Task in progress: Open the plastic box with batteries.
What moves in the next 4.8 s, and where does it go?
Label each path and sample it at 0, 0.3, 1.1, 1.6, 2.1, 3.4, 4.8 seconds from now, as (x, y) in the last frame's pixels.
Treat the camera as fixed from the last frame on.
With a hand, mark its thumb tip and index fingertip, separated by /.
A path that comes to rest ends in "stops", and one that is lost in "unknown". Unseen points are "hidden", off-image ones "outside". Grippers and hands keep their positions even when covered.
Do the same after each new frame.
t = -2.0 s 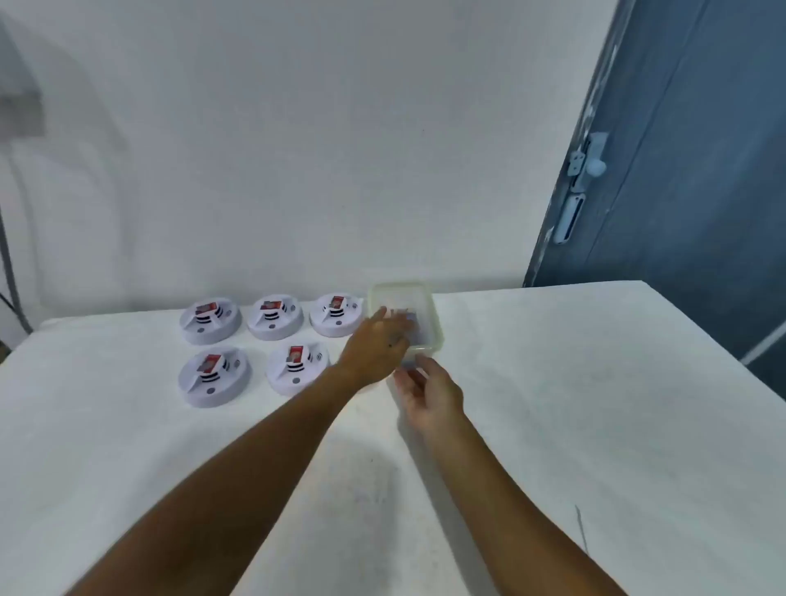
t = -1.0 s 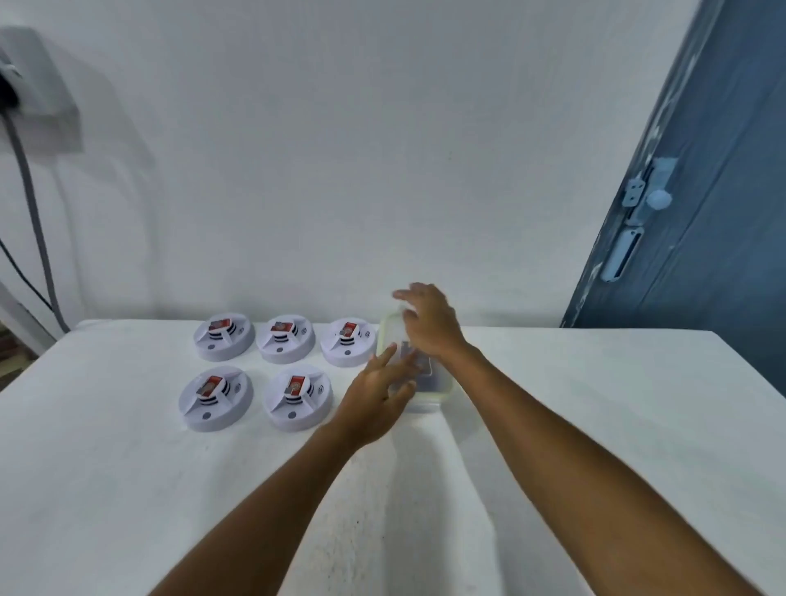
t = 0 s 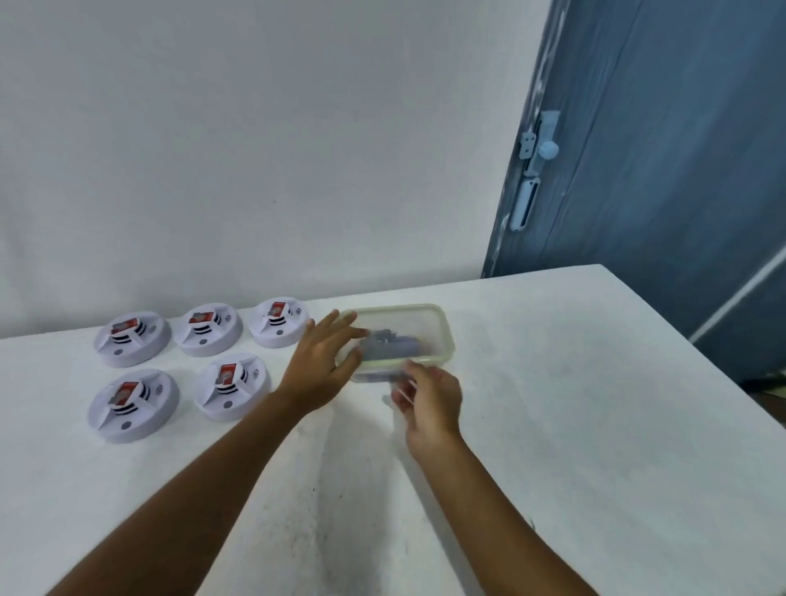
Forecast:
left hand: (358, 346)/(365, 331) (360, 349)/(364, 336) (370, 351)/(370, 333) (379, 345)/(373, 323) (375, 350)/(366, 319) (376, 363)/(377, 341) (361, 339)/(355, 311)
right hand: (404, 365)/(412, 362) (397, 353)/(402, 354) (397, 314)/(394, 305) (407, 322)/(420, 311) (393, 379)/(398, 383) (395, 318)/(398, 301) (376, 363)/(377, 372)

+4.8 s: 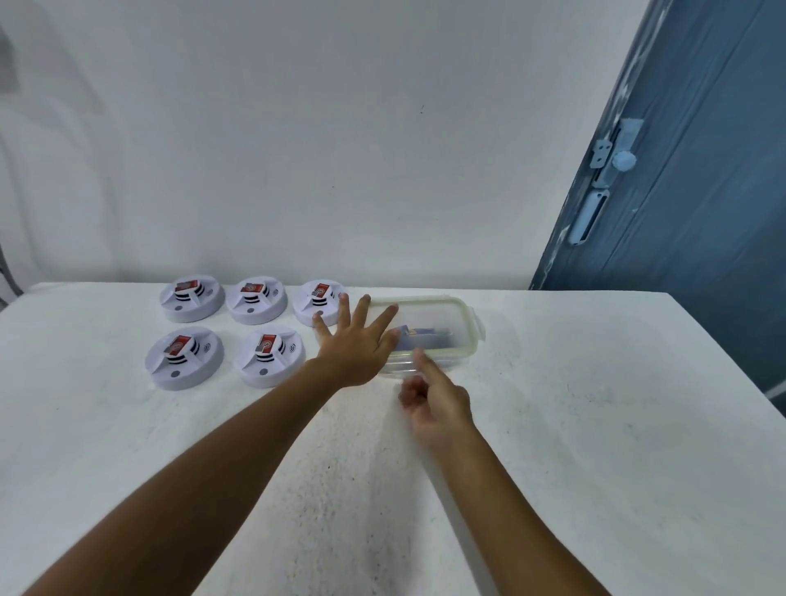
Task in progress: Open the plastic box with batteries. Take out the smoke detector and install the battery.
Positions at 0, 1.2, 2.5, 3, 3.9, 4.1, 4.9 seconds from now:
clear plastic battery box: (420, 340) (403, 372) (388, 343) stops
clear lid with green rim: (419, 328) (402, 357) (394, 261) (489, 321) (484, 349) stops
white round smoke detector: (270, 355) (270, 355) (270, 355) (270, 355) (270, 355) (269, 352) (152, 321)
left hand: (395, 329)/(394, 302) (375, 338)/(364, 346) (366, 244)/(384, 246) (370, 313)/(362, 299) (301, 341)/(296, 321) (308, 370)/(293, 333) (188, 294)/(238, 292)
right hand: (407, 355)/(406, 363) (429, 359)/(437, 359) (445, 238)/(455, 221) (525, 316)/(516, 322) (422, 298)/(419, 284) (313, 309)/(316, 290) (203, 340)/(232, 291)

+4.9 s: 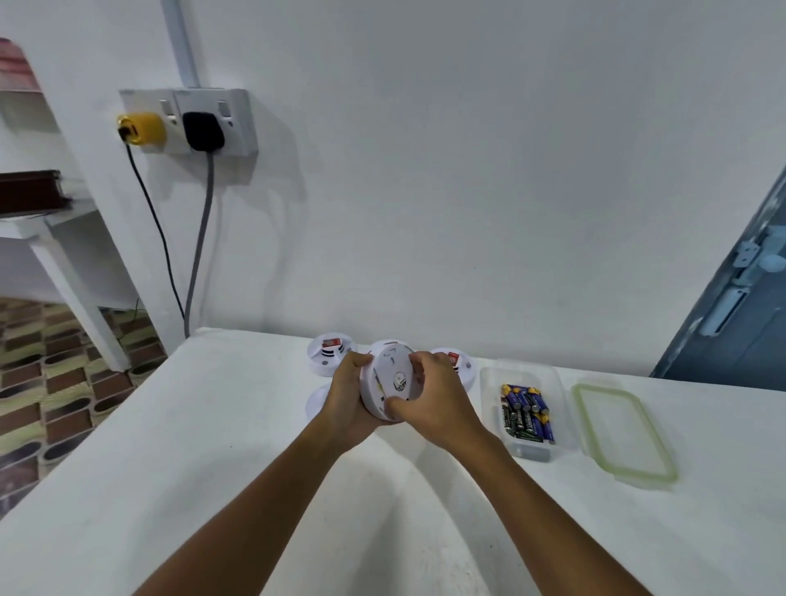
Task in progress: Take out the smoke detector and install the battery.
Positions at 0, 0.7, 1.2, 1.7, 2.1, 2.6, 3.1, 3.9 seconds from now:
white round smoke detector: (387, 383) (354, 405) (310, 391) (459, 392) (685, 408) (753, 402) (704, 398) (681, 388)
white detector mounting plate: (394, 381) (379, 399) (360, 497) (363, 503) stops
black AA battery: hidden hidden (325, 396) (447, 394) (636, 407) (686, 407) (658, 402) hidden
black AA battery: hidden hidden (330, 405) (450, 404) (635, 417) (681, 418) (643, 409) (628, 399)
left hand: (366, 356)/(400, 357) (345, 371)/(381, 375) (298, 363)/(331, 362) (409, 359)/(441, 362) (580, 369)/(616, 378) (638, 360)/(646, 362) (607, 359)/(604, 358) (580, 348)/(609, 360)
right hand: (385, 400)/(404, 357) (378, 404)/(391, 398) (354, 481)/(366, 472) (478, 414)/(480, 413) (641, 422)/(634, 409) (651, 405)/(656, 405) (642, 394)/(654, 392) (605, 402)/(604, 371)

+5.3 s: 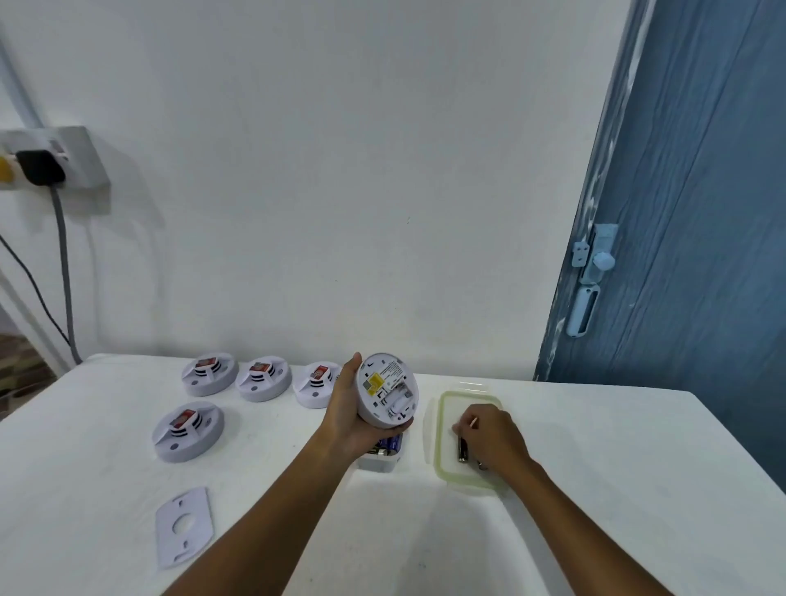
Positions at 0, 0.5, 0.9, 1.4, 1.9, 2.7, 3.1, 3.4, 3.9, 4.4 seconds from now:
white round smoke detector: (386, 390) (337, 384) (311, 386) (306, 374) (317, 364) (316, 367) (314, 364) (311, 360) (307, 375) (318, 376)
black AA battery: hidden hidden hidden (350, 406) (348, 392) (326, 384) (323, 380) (324, 373) (320, 387) (327, 391)
black AA battery: hidden hidden hidden hidden hidden hidden hidden hidden (357, 417) (332, 379)
left hand: (362, 358)/(397, 366) (313, 353)/(352, 361) (293, 352)/(327, 362) (285, 343)/(321, 351) (294, 333)/(334, 342) (293, 336)/(334, 345) (289, 335)/(332, 341) (284, 330)/(324, 336) (283, 346)/(320, 350) (295, 345)/(336, 355)
right hand: (454, 424)/(461, 433) (393, 412)/(376, 414) (371, 431)/(368, 429) (360, 413)/(339, 394) (348, 395)/(338, 372) (332, 367)/(336, 360) (344, 385)/(333, 353) (375, 375)/(354, 358) (348, 438)/(356, 419) (323, 399)/(323, 363)

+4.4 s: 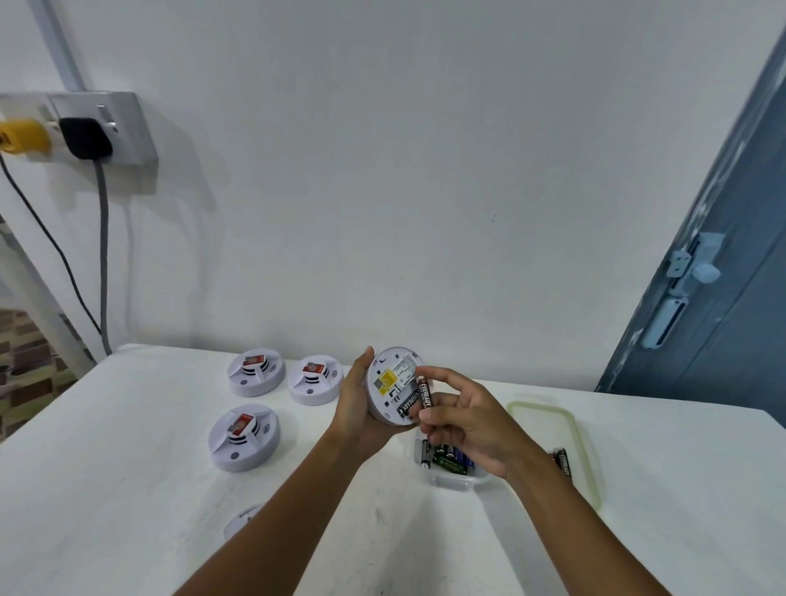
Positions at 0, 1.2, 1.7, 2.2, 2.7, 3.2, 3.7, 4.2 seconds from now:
white round smoke detector: (398, 386) (396, 385) (403, 387) (415, 387) (412, 392) (369, 407) (167, 516) (125, 570)
white detector mounting plate: (243, 525) (243, 525) (243, 525) (243, 525) (243, 525) (243, 525) (265, 537) (278, 524)
black AA battery: (409, 403) (409, 406) (418, 398) (428, 405) (421, 413) (383, 425) (189, 529) (154, 573)
black AA battery: (425, 393) (420, 392) (413, 390) (423, 394) (417, 402) (378, 415) (180, 520) (142, 567)
left hand: (374, 351)/(414, 363) (373, 352)/(412, 361) (378, 352)/(419, 365) (387, 348)/(433, 364) (388, 350)/(430, 370) (344, 367)/(384, 379) (125, 486)/(186, 475) (69, 560)/(160, 510)
right hand: (418, 416)/(412, 374) (413, 400)/(411, 386) (400, 407)/(421, 373) (405, 400)/(418, 363) (424, 397)/(426, 367) (438, 403)/(434, 393) (229, 573)/(264, 507) (247, 582)/(279, 511)

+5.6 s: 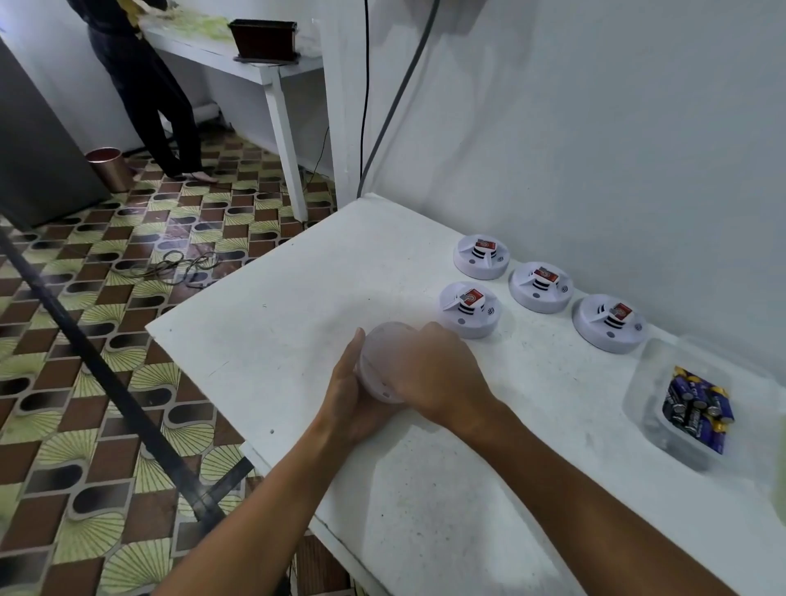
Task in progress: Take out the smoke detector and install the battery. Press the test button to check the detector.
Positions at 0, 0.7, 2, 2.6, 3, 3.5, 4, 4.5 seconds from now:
white round smoke detector: (389, 362) (481, 367) (533, 387) stops
left hand: (365, 329)/(414, 335) (455, 307)/(490, 308) (502, 370)/(518, 354) (500, 368)/(517, 354) (498, 367)/(515, 354) stops
right hand: (381, 368)/(387, 329) (536, 327)/(484, 353) (515, 418)/(551, 372) (516, 418)/(551, 373) (548, 396)/(551, 371) (579, 389)/(552, 371) (575, 389)/(552, 371) (568, 393)/(550, 371)

